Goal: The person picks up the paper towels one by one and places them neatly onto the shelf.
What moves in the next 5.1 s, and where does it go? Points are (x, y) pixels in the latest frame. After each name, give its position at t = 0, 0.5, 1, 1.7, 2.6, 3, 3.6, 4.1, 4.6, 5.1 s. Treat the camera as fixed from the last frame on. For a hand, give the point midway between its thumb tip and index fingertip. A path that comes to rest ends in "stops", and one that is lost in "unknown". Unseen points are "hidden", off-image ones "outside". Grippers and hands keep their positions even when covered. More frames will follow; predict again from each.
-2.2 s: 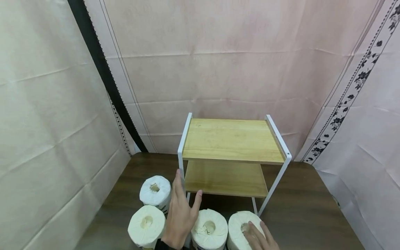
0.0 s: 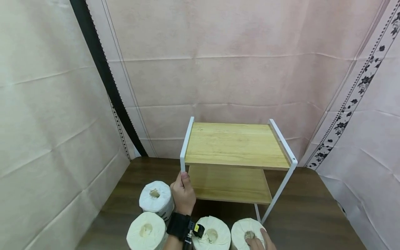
cream wrapped toilet paper roll with cartoon label: (248, 237) (250, 238) (257, 234) (265, 229) (273, 218) (272, 213) (277, 203) (283, 196) (289, 188) (291, 180)
right hand: (245, 243) (249, 248) (255, 246) (266, 237) (276, 226) (276, 220) (283, 213) (293, 204) (300, 196) (303, 185)

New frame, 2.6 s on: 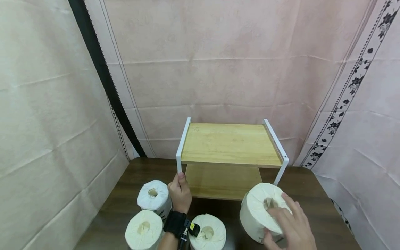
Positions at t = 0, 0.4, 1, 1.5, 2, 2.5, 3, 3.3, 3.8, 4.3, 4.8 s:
cream wrapped toilet paper roll with cartoon label: (265, 213) (264, 209) (268, 199) (273, 192) (278, 184) (280, 176) (279, 167) (277, 164) (274, 153) (266, 145) (261, 139)
right hand: (267, 221) (267, 215) (273, 207) (282, 199) (287, 190) (290, 180) (288, 171) (286, 165) (283, 154) (272, 144) (266, 137)

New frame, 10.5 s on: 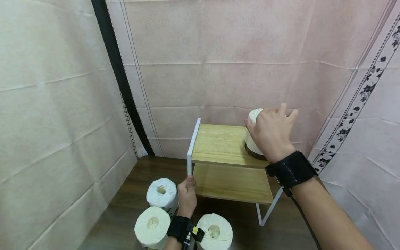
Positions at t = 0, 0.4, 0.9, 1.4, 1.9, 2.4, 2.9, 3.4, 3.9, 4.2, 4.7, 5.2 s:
right hand: (256, 124) (260, 123) (260, 124) (256, 123) (253, 127) (256, 126) (265, 128) (257, 128) (250, 130) (255, 127) (262, 126) (260, 126)

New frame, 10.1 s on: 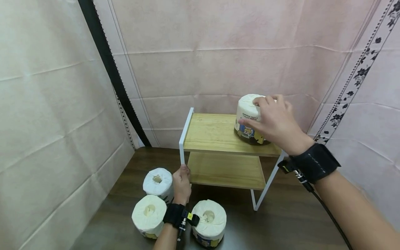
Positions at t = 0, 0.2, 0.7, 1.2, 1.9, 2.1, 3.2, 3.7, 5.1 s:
right hand: (247, 113) (247, 114) (246, 114) (249, 114) (254, 114) (253, 115) (251, 115) (249, 112) (273, 119)

